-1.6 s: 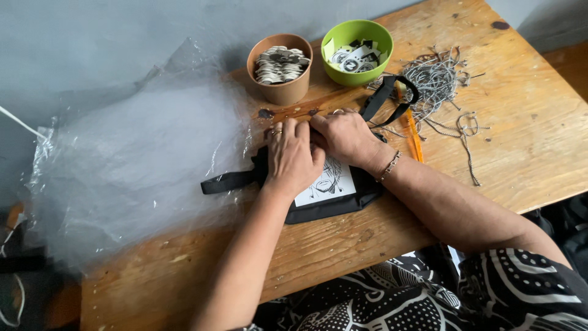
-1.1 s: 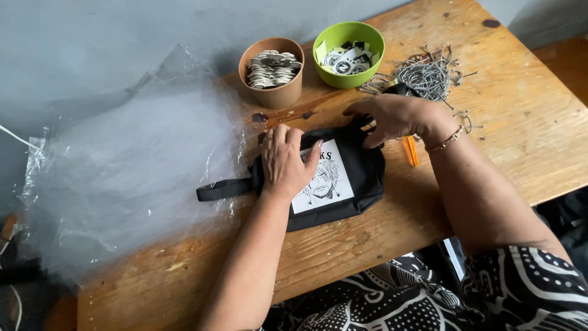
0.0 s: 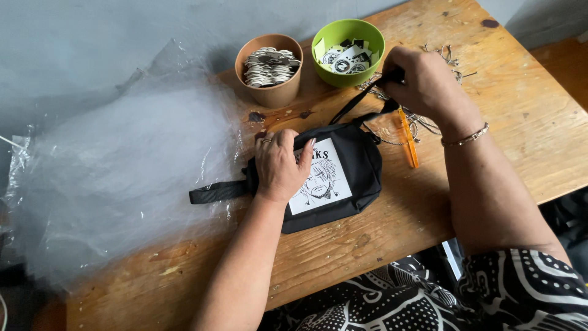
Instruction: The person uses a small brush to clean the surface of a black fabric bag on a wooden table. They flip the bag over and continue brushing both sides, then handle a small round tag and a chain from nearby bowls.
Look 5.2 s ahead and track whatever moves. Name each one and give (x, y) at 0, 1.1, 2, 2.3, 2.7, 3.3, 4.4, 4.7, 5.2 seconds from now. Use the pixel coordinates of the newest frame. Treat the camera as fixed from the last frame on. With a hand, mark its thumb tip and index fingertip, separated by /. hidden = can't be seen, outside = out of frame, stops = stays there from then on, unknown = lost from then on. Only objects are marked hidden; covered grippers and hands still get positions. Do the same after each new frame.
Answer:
black fabric bag with white printed patch: (315, 178) (316, 178) (317, 179) (321, 183) (318, 188) (321, 189) (327, 190) stops
left hand: (312, 141)/(297, 141) (313, 142)/(298, 141) (320, 147)/(303, 133) (328, 154)/(312, 133) (331, 159)/(307, 155) (331, 160)/(309, 155) (333, 154)/(313, 152) (334, 156)/(314, 156) (309, 166)/(296, 162)
right hand: (389, 86)/(389, 75) (391, 44)/(399, 54) (372, 93)/(344, 83) (354, 97)/(323, 93) (349, 114)/(351, 121) (323, 123)/(318, 115) (326, 143)/(317, 147) (321, 138)/(320, 148) (336, 151)/(327, 146)

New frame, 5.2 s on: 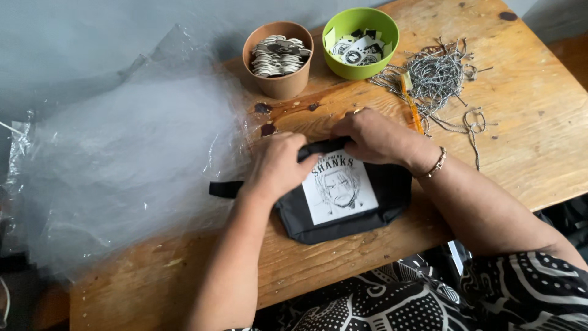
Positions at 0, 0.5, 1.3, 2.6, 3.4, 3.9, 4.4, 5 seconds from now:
black fabric bag with white printed patch: (339, 188) (335, 182) (334, 186) (329, 176) (327, 184) (328, 186) (326, 185) (338, 186)
left hand: (317, 162)/(304, 157) (305, 151)/(292, 154) (312, 156)/(296, 161) (324, 143)/(299, 152) (314, 144)/(294, 152) (308, 154)/(292, 158) (292, 149)/(285, 140) (307, 145)/(294, 135)
right hand: (345, 147)/(335, 142) (328, 139)/(334, 136) (323, 143)/(329, 134) (332, 133)/(337, 113) (320, 141)/(326, 142) (319, 144)/(334, 146) (325, 149)/(329, 142) (312, 163)/(312, 147)

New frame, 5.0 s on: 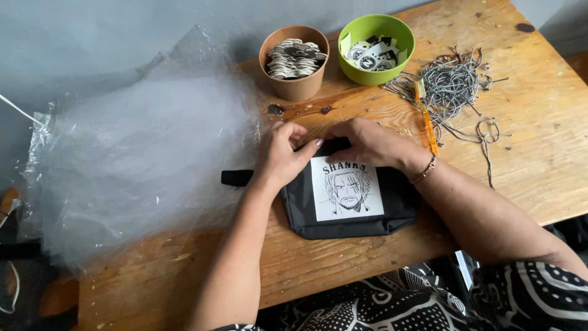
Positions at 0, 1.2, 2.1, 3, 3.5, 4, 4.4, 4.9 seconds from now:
black fabric bag with white printed patch: (347, 188) (351, 184) (329, 179) (320, 178) (321, 178) (329, 178) (339, 177) (337, 174)
left hand: (318, 145)/(305, 135) (318, 142)/(306, 126) (323, 139)/(306, 115) (358, 162)/(324, 119) (359, 162)/(322, 120) (355, 160)/(319, 123) (324, 147)/(306, 139) (309, 143)/(301, 137)
right hand: (322, 163)/(323, 147) (324, 158)/(320, 143) (337, 149)/(337, 136) (348, 153)/(356, 147) (361, 152)/(361, 147) (350, 147)/(368, 144) (331, 147)/(337, 123) (328, 143)/(351, 101)

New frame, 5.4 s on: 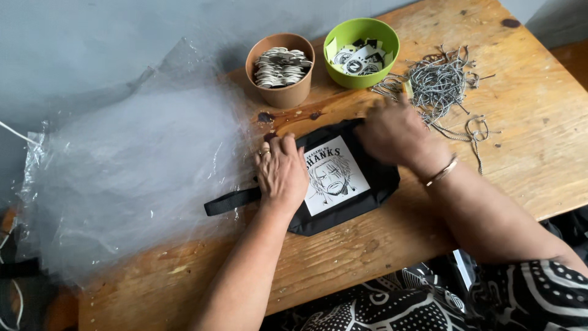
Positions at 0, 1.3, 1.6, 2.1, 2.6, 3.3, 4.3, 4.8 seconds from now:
orange toothbrush: (409, 94) (340, 146) (380, 134) (379, 134) (369, 139) (371, 141) (367, 147) (341, 145)
left hand: (298, 148)/(292, 140) (314, 151)/(297, 121) (321, 152)/(300, 127) (327, 155)/(305, 129) (329, 154)/(306, 129) (335, 159)/(306, 130) (359, 196)/(315, 129) (359, 196)/(310, 123)
right hand: (354, 130)/(374, 118) (338, 144)/(344, 134) (379, 129)/(398, 125) (384, 128)/(395, 123) (372, 135)/(377, 127) (374, 137)/(385, 130) (367, 145)/(381, 131) (339, 145)/(349, 137)

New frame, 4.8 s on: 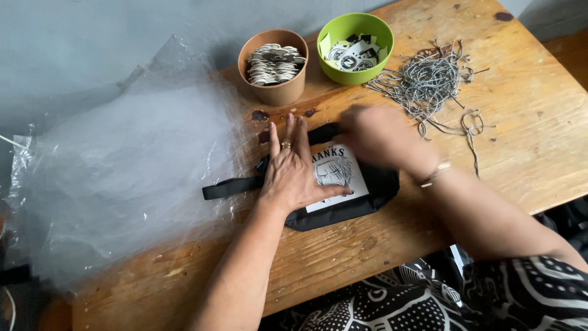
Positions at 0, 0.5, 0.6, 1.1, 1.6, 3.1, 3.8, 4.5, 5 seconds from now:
black fabric bag with white printed patch: (330, 175) (328, 173) (328, 173) (328, 172) (326, 171) (325, 171) (321, 172) (319, 168) (318, 168)
orange toothbrush: (337, 142) (366, 124) (335, 138) (389, 120) (345, 175) (339, 148) (357, 148) (335, 172) (338, 170)
left hand: (356, 192)/(305, 119) (350, 193)/(302, 116) (351, 192)/(302, 116) (349, 190)/(301, 117) (332, 177)/(298, 113) (284, 131)/(297, 113) (324, 150)/(314, 123) (315, 148)/(310, 121) (315, 148)/(303, 118)
right hand: (335, 141)/(345, 133) (359, 126)/(377, 114) (330, 139)/(337, 130) (392, 118)/(412, 113) (345, 173)/(353, 163) (317, 151)/(325, 150) (359, 147)/(367, 134) (333, 166)/(338, 156) (335, 164)/(340, 156)

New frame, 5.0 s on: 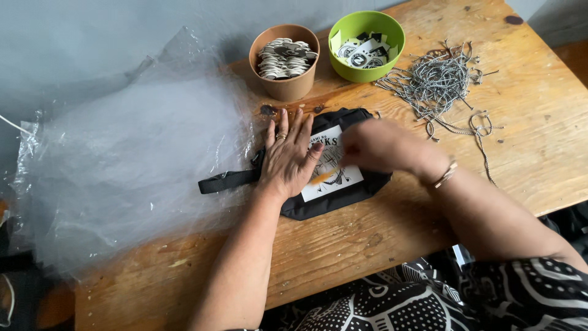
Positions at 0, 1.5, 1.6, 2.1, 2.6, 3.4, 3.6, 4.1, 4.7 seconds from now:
black fabric bag with white printed patch: (325, 165) (305, 153) stops
orange toothbrush: (345, 167) (372, 113) (375, 131) (381, 145) (368, 121) (378, 158) (376, 157) (386, 128) (369, 107)
left hand: (323, 145)/(311, 115) (357, 176)/(321, 120) (358, 178)/(321, 121) (356, 178)/(322, 120) (357, 179)/(315, 113) (331, 148)/(307, 110) (333, 146)/(309, 110) (329, 145)/(311, 112) (328, 147)/(304, 110)
right hand: (342, 161)/(347, 154) (376, 114)/(376, 104) (377, 133)/(375, 125) (386, 146)/(380, 136) (370, 122)/(366, 114) (387, 151)/(381, 144) (383, 154)/(377, 147) (394, 122)/(393, 121) (375, 111)/(374, 104)

